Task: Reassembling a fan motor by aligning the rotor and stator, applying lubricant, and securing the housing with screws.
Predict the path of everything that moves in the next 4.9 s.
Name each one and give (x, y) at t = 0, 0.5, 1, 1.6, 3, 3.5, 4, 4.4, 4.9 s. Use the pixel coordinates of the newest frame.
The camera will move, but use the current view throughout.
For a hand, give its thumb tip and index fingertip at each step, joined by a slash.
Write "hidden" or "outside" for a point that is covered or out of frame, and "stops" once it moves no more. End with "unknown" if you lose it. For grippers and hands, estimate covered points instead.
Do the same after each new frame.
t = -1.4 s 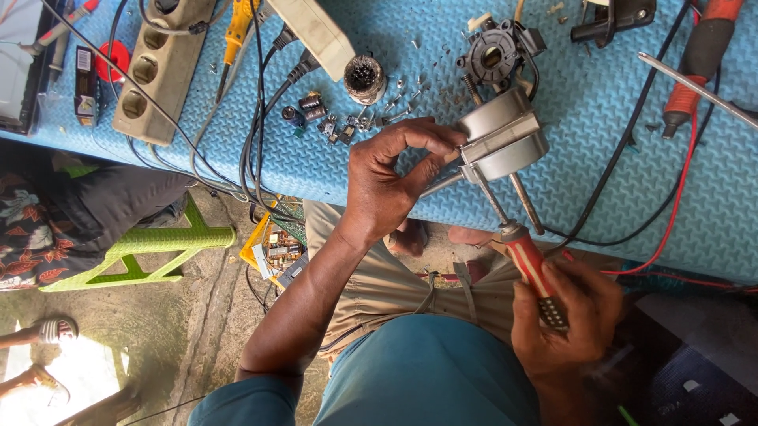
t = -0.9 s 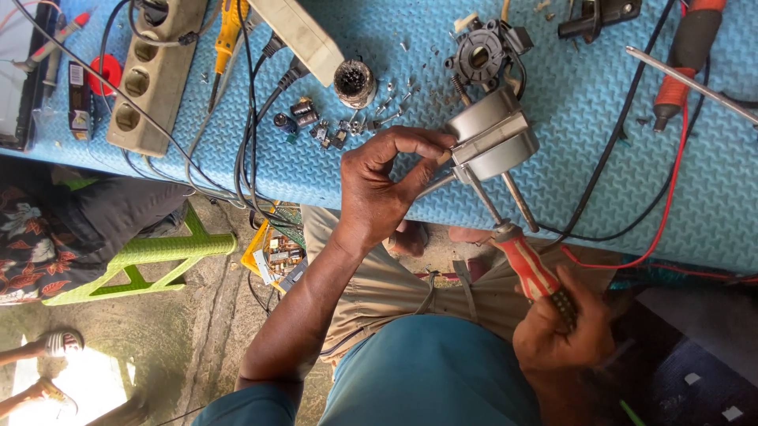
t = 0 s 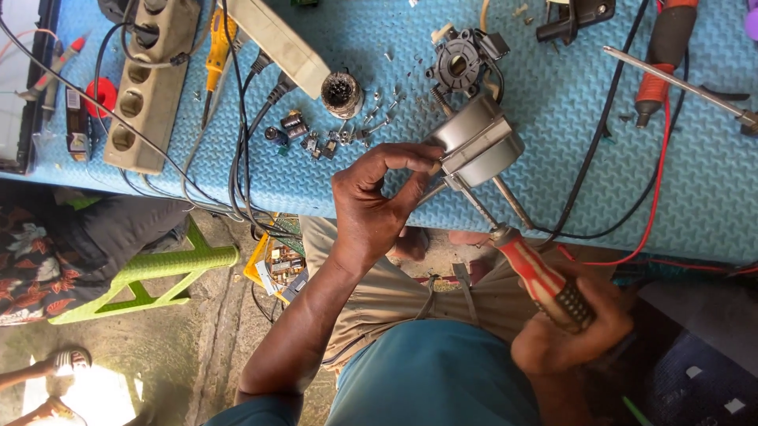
stars-and-stripes handled screwdriver: (519, 253) (508, 252) (495, 250) (498, 248) (501, 253) (496, 251) (496, 252) (493, 251) (503, 246)
left hand: (431, 167)/(432, 169) (443, 186)/(431, 172) stops
right hand: (557, 308)/(582, 285) (528, 299)/(568, 292) (521, 282)/(524, 268) (493, 290)/(529, 252) (513, 304)/(546, 287) (530, 281)/(516, 264) (525, 299)/(534, 261) (529, 292)/(513, 263) (499, 303)/(551, 269)

